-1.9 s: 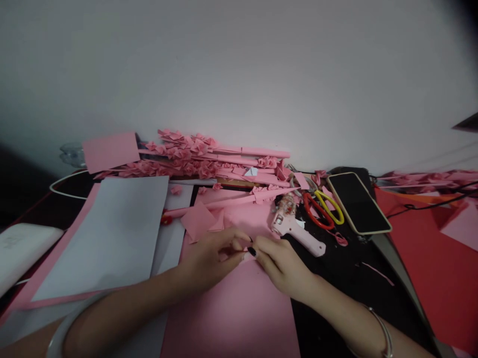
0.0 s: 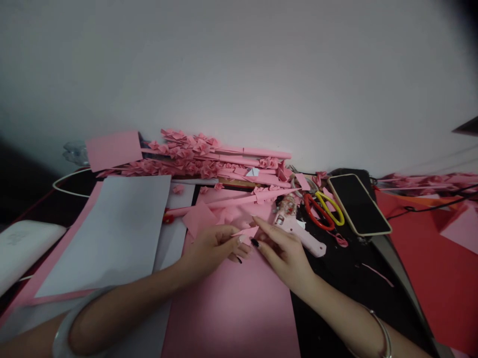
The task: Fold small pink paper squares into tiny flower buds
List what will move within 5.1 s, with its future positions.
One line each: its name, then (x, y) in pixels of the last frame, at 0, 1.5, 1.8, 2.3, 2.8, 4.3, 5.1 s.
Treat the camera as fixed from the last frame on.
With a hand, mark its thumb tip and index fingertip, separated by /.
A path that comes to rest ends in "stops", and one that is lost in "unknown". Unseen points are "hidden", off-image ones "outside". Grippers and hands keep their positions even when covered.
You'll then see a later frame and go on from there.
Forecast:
small folded pink paper piece: (247, 236) (248, 241) (246, 240) (244, 236) (240, 230) (249, 247) (251, 243)
left hand: (246, 236)/(248, 246) (251, 243)/(250, 249) (251, 240)/(249, 246) (248, 235)/(245, 243) (250, 237)/(246, 232) (255, 260)/(254, 269) (255, 253)/(252, 265)
right hand: (260, 242)/(251, 217) (263, 239)/(251, 234) (261, 242)/(249, 237) (260, 246)/(242, 234) (260, 251)/(240, 232) (255, 245)/(265, 262) (254, 243)/(266, 260)

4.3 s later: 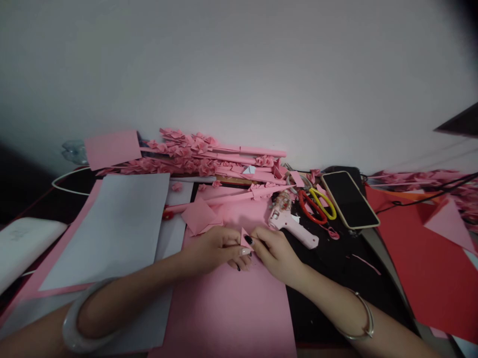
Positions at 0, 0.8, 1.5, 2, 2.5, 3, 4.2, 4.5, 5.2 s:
left hand: (251, 250)/(250, 259) (251, 245)/(249, 255) (250, 243)/(246, 256) (246, 230)/(247, 231) (247, 235)/(248, 236) (248, 235)/(243, 237) (249, 242)/(246, 238) stops
right hand: (252, 237)/(261, 252) (251, 235)/(262, 251) (249, 238)/(260, 252) (256, 239)/(262, 250) (248, 246)/(247, 246) (244, 255)/(239, 252) (253, 239)/(256, 246) stops

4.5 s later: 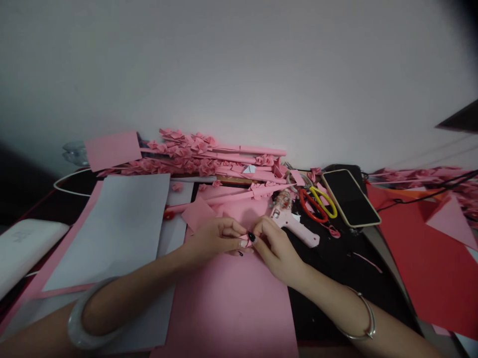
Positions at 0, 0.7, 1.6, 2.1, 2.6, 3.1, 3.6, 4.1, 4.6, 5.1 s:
small folded pink paper piece: (246, 240) (247, 241) (246, 239) (246, 243) (243, 242) (245, 239) (248, 230) (246, 228) (246, 229) (245, 235)
left hand: (251, 243)/(246, 239) (251, 244)/(247, 240) (249, 243)/(244, 238) (250, 245)/(245, 237) (250, 250)/(248, 234) (251, 246)/(251, 230) (246, 235)/(250, 224) (246, 236)/(243, 223) (246, 232)/(243, 223) (248, 236)/(242, 224)
right hand: (255, 236)/(257, 244) (253, 237)/(258, 246) (253, 235)/(257, 244) (252, 238)/(260, 252) (249, 238)/(255, 252) (253, 234)/(261, 249) (256, 230)/(262, 246) (254, 233)/(256, 249) (253, 235)/(255, 249) (255, 234)/(243, 230)

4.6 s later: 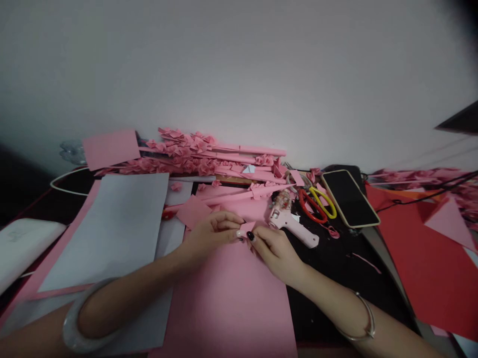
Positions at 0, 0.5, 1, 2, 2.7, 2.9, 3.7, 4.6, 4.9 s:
small folded pink paper piece: (246, 230) (244, 235) (242, 233) (245, 247) (246, 237) (245, 234) (247, 240) (248, 244) (247, 244)
left hand: (245, 232)/(242, 223) (248, 236)/(241, 224) (247, 231)/(242, 219) (250, 249)/(249, 230) (248, 236)/(251, 231) (247, 233)/(246, 232) (251, 239)/(246, 233) (252, 247)/(244, 244) (251, 246)/(245, 232)
right hand: (253, 235)/(255, 249) (255, 234)/(242, 230) (255, 238)/(240, 231) (251, 241)/(253, 252) (254, 231)/(261, 247) (254, 231)/(261, 246) (253, 231)/(258, 245) (251, 236)/(259, 249) (250, 237)/(259, 250)

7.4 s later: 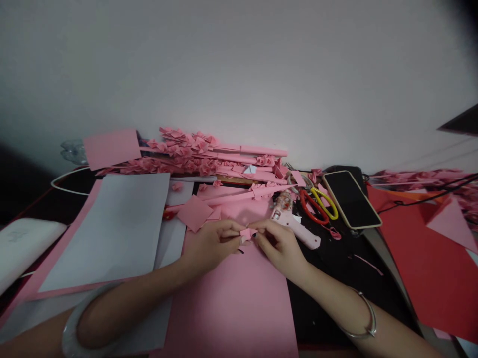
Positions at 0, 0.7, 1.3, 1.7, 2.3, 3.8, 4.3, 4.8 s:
small folded pink paper piece: (247, 234) (243, 231) (243, 230) (243, 231) (248, 246) (246, 235) stops
left hand: (247, 240)/(249, 235) (247, 228)/(244, 229) (245, 227)/(243, 227) (247, 228)/(245, 227) (253, 251)/(246, 240) (243, 237)/(254, 236) (240, 238)/(250, 236) (244, 236)/(249, 237)
right hand: (257, 234)/(248, 231) (258, 236)/(244, 231) (259, 238)/(241, 226) (260, 237)/(244, 228) (253, 242)/(260, 256) (253, 242)/(256, 252) stops

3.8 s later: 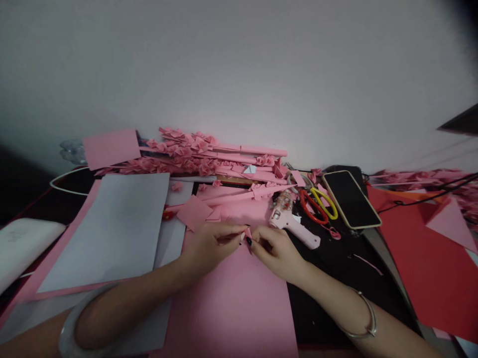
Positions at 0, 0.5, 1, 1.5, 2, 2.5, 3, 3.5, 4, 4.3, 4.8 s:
left hand: (243, 237)/(254, 236) (240, 238)/(250, 236) (244, 236)/(249, 237) (247, 230)/(239, 257) (250, 236)/(241, 259) (249, 240)/(239, 261) (248, 236)/(239, 261) (246, 239)/(237, 261) (249, 237)/(239, 264) (248, 237)/(242, 267) (244, 233)/(246, 248)
right hand: (252, 242)/(256, 252) (252, 245)/(256, 254) (253, 243)/(255, 253) (254, 242)/(259, 255) (255, 242)/(259, 255) (253, 242)/(257, 256) (255, 241)/(259, 256) (254, 238)/(257, 248) (248, 255)/(254, 261) (249, 249)/(250, 260) (253, 235)/(255, 255)

